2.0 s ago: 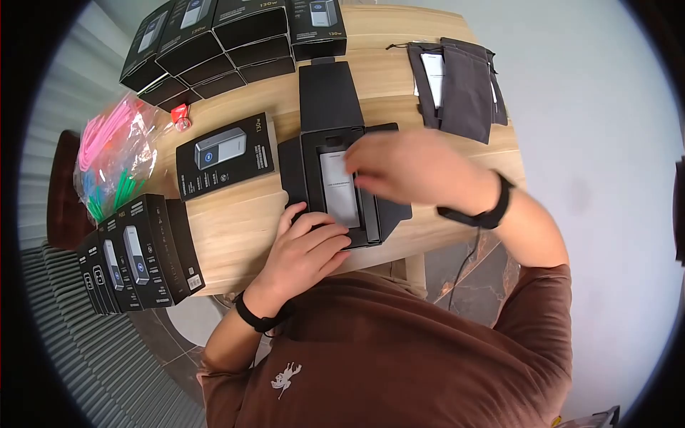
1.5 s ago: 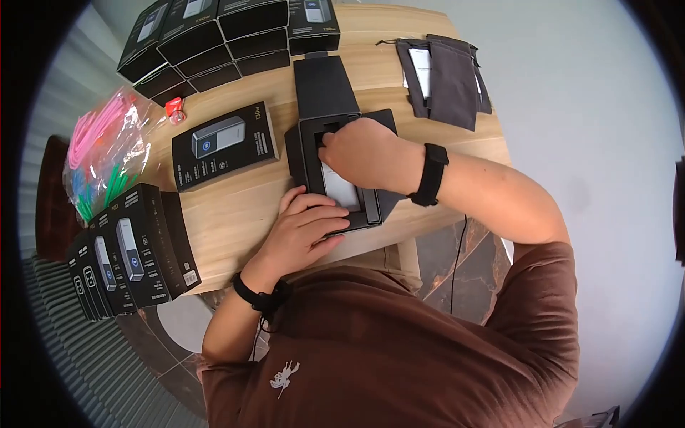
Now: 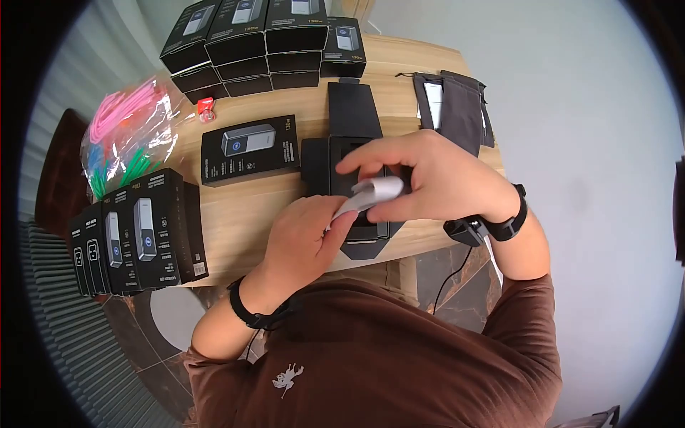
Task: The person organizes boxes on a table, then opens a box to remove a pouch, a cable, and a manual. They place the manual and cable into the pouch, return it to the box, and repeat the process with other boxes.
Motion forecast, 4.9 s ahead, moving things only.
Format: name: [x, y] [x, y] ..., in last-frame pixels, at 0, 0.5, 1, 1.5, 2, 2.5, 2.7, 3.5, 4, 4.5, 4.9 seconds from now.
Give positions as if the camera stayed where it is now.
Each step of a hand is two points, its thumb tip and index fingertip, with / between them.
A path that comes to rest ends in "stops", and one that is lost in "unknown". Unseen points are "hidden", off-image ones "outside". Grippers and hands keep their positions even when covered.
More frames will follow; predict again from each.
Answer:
folded white manual: [367, 197] [363, 172] [461, 98] [461, 114] stops
left hand: [353, 215]/[347, 209] [342, 209]/[348, 189] [325, 212]/[324, 178] [314, 230]/[305, 194] [311, 226]/[300, 185] [338, 240]/[328, 211] [336, 242]/[319, 200] [347, 248]/[319, 178] [355, 233]/[360, 204] [355, 236]/[366, 221] [354, 235]/[363, 221]
right hand: [378, 211]/[348, 172] [400, 180]/[394, 156] [469, 108]/[465, 111] [484, 95]/[486, 98] [468, 96]/[474, 88] [406, 171]/[407, 151] [407, 174]/[407, 152] [410, 184]/[408, 163] [393, 197]/[392, 176] [394, 127]/[404, 114] [405, 127]/[408, 93]

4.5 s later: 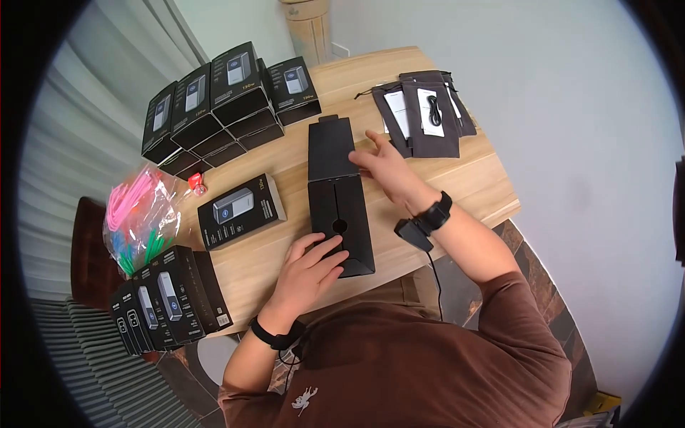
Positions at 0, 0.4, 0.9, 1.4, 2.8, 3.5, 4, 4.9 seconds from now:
black inner box with robot drawing: [340, 225] [332, 228] [337, 226] [336, 227] [337, 227] [352, 238] [135, 263] [113, 325]
left hand: [339, 270]/[344, 255] [339, 269]/[343, 255] [317, 277]/[304, 264] [328, 283]/[325, 272] [330, 283]/[328, 276] [348, 278]/[323, 246] [177, 333]/[124, 321] [121, 344]/[104, 346]
right hand: [351, 157]/[366, 136] [326, 170]/[318, 137] [355, 279]/[351, 274] [355, 278]/[349, 273] [360, 280]/[351, 274] [428, 204]/[428, 199] [408, 209]/[405, 210] [276, 211]/[285, 189]

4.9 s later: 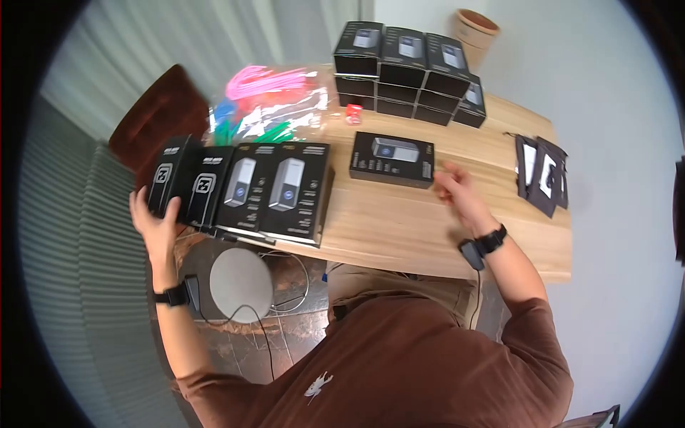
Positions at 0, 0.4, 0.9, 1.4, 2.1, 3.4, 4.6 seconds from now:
black printed box sleeve: [393, 159] [413, 143] [302, 155] [270, 171] [236, 172] stops
black printed box sleeve: [471, 100] [471, 100] [471, 100] [471, 100] [471, 100] [474, 89] [452, 175]
left hand: [167, 200]/[144, 189] [248, 236]/[248, 245] [262, 225]/[232, 196] [263, 234]/[258, 233] [227, 251]/[223, 265] [426, 232]/[430, 222] [441, 228]/[421, 174]
right hand: [437, 176]/[442, 165] [452, 165]/[454, 165] [374, 190]/[368, 174] [334, 142]/[327, 127] [318, 143]/[322, 138] [464, 98]/[483, 96] [475, 170]/[481, 165]

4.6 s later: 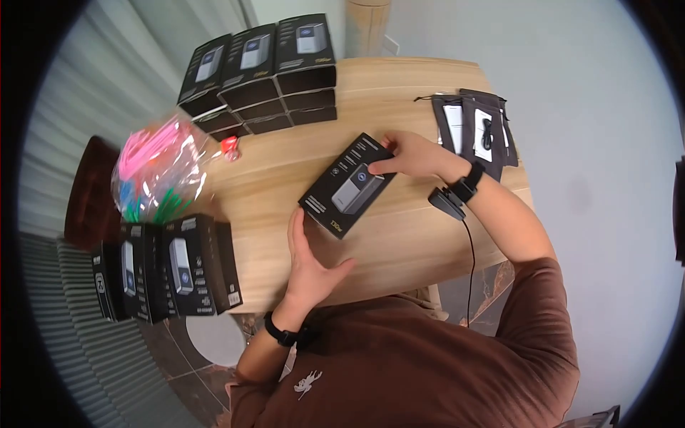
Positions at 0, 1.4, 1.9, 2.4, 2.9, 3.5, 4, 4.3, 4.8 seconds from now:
black printed box sleeve: [347, 186] [354, 153] [357, 145] stops
black inner box with robot drawing: hidden [288, 251] [290, 242] [306, 236] [303, 249] [307, 238] [302, 244] [305, 242] [307, 243]
left hand: [346, 256]/[299, 208] [294, 301]/[243, 274] [300, 295]/[253, 267] [302, 301]/[274, 265] [295, 288]/[263, 249] [296, 281]/[267, 245] [275, 271]/[279, 259] [288, 274]/[289, 264] [313, 301]/[305, 286]
right hand: [373, 171]/[384, 159] [383, 119]/[380, 119] [346, 243]/[338, 219] [336, 294]/[330, 240] [326, 243]/[317, 224] [321, 153]/[319, 128] [321, 280]/[316, 266] [343, 263]/[349, 254] [312, 243]/[304, 230]

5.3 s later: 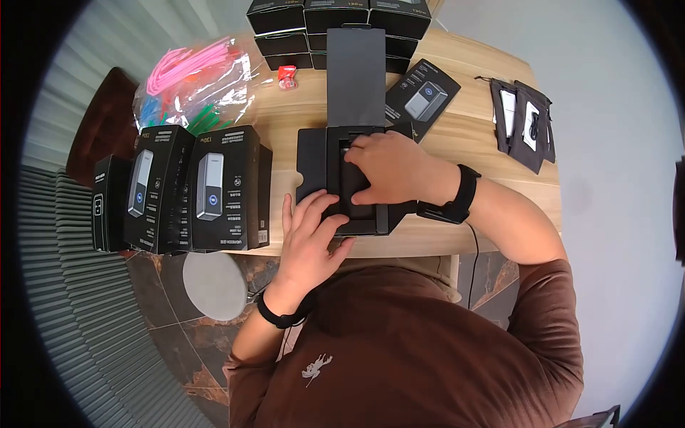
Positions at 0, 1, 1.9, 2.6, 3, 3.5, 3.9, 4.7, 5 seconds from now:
black inner box with robot drawing: [356, 181] [364, 193] [377, 186] [383, 191] stops
dark gray drawstring pouch: [354, 184] [357, 253] [360, 256] [315, 207] [413, 178] [433, 165] [435, 174] [463, 189] [468, 200]
folded white manual: hidden [360, 198] [349, 206] [420, 204] [452, 208] [458, 196] [459, 187] [516, 176] [514, 176]
left hand: [347, 241]/[344, 223] [358, 257]/[349, 240] [365, 252]/[360, 239] [341, 230]/[346, 196] [433, 216]/[437, 185] [463, 199]/[456, 168] [464, 202]/[452, 162] [468, 214]/[466, 166] [470, 205]/[470, 182]
right hand: [362, 197]/[351, 154] [383, 183]/[380, 177] [367, 224]/[367, 196] [427, 229]/[407, 190] [447, 229]/[459, 155] [459, 252]/[480, 156] [488, 214]/[489, 192] [530, 174]/[534, 163] [492, 220]/[491, 213]

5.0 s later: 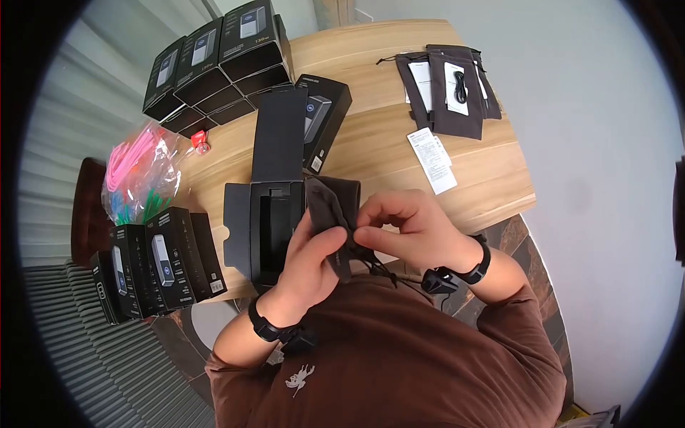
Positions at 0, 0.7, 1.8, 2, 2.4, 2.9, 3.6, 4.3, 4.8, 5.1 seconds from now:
dark gray drawstring pouch: [332, 226] [359, 264] [377, 269] [388, 269] [396, 272] [383, 264] [358, 275] [384, 242] [368, 222] [369, 219]
slim white cable packet: hidden hidden hidden hidden hidden hidden [491, 184] [453, 202] [453, 202] [452, 194]
left hand: [331, 231]/[345, 199] [331, 233]/[350, 231] [366, 288]/[352, 277] [367, 293]/[352, 274] [365, 285]/[360, 263] [374, 273]/[351, 265] [337, 252]/[344, 215] [368, 271]/[357, 221] [348, 255]/[351, 207] [353, 249]/[350, 203]
right hand: [364, 239]/[361, 232] [404, 268]/[386, 213] [413, 252]/[400, 238] [418, 261]/[384, 238] [430, 264]/[416, 262] [396, 267]/[389, 254] [476, 151]/[467, 155] [442, 165]/[447, 148] [436, 170]/[444, 142] [436, 165]/[438, 140]

